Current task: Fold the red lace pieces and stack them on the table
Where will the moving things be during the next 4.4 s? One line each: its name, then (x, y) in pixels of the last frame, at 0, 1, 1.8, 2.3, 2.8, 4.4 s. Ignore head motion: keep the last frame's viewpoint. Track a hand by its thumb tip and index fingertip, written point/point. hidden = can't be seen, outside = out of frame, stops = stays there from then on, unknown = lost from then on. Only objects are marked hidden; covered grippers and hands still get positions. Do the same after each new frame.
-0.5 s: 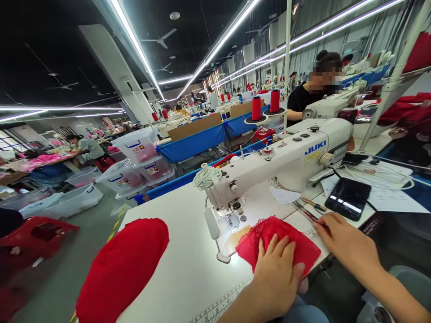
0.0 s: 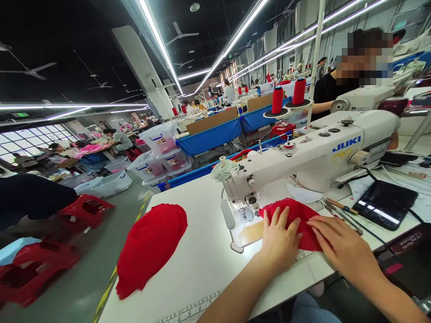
red lace piece: (294, 223) (301, 232) stops
red lace piece: hidden (153, 238) (137, 231) (233, 315) (232, 303) (247, 288)
left hand: (298, 234)/(299, 218) (164, 244)/(168, 235) (111, 224)/(126, 220) (222, 282)/(223, 277) (224, 292)/(221, 282) (238, 300)/(246, 295)

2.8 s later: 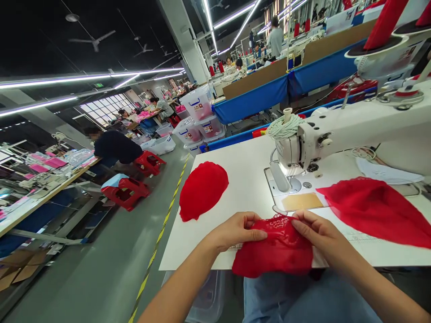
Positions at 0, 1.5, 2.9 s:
red lace piece: (276, 248) (294, 242) (298, 244)
left hand: (270, 238)/(263, 230) (288, 247)/(291, 246) (305, 274)/(292, 274)
right hand: (291, 219)/(289, 228) (304, 195)/(305, 200) (296, 209)/(297, 219)

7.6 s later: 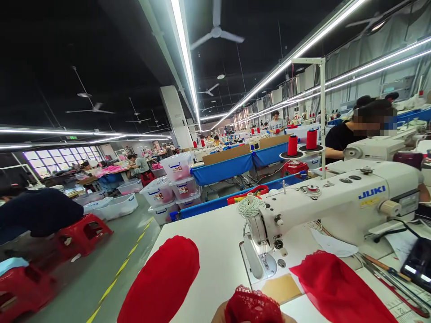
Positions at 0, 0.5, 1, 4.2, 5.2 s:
red lace piece: hidden hidden outside (352, 295) (352, 295)
red lace piece: hidden hidden hidden (215, 310) outside

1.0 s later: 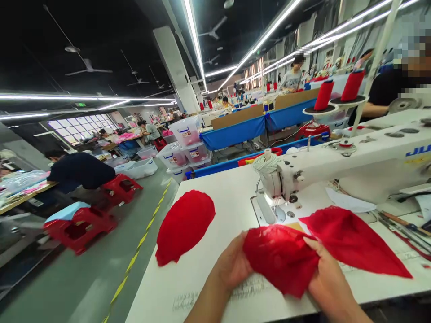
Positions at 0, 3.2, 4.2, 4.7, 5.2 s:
red lace piece: (281, 257) (355, 242) stops
red lace piece: hidden (229, 245) (274, 281) (283, 294) (279, 280)
left hand: (249, 233)/(262, 233) (215, 249)/(219, 252) (277, 256)/(274, 253) (291, 296)/(283, 295) (258, 232)/(256, 242)
right hand: (299, 239)/(295, 236) (269, 278)/(258, 267) (285, 234)/(278, 237) (288, 231)/(290, 244) (293, 266)/(275, 270)

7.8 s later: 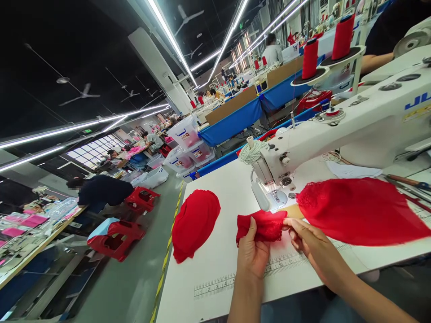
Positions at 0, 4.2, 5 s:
red lace piece: (263, 226) (352, 215) (352, 215)
red lace piece: hidden (244, 243) (263, 276)
left hand: (254, 217)/(252, 212) (243, 254)/(245, 261) (259, 262)/(269, 267)
right hand: (288, 219)/(289, 234) (286, 265)/(277, 259) (283, 248)/(266, 244)

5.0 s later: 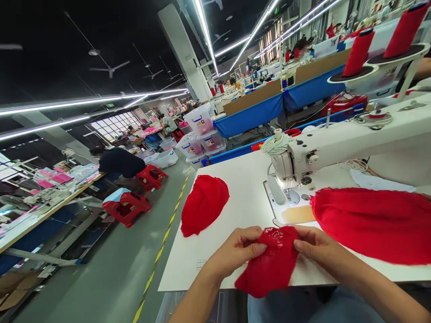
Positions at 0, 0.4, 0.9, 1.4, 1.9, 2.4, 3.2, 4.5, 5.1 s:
red lace piece: (269, 260) (291, 261) (296, 262) (298, 266) (275, 241) (275, 243) (290, 254) (285, 239) (313, 245)
left hand: (270, 247)/(276, 254) (279, 255)/(290, 256) (305, 302)/(296, 289) (280, 245)/(288, 241) (257, 210)/(256, 222) (253, 205)/(248, 216) (283, 218)/(282, 234) (281, 220)/(276, 218) (270, 221)/(274, 222)
right hand: (294, 240)/(274, 235) (302, 219)/(301, 236) (313, 221)/(310, 229) (296, 216)/(292, 228) (289, 249)/(286, 253) (286, 254)/(285, 267) (305, 214)/(294, 213) (303, 210)/(302, 220) (351, 226)/(340, 214)

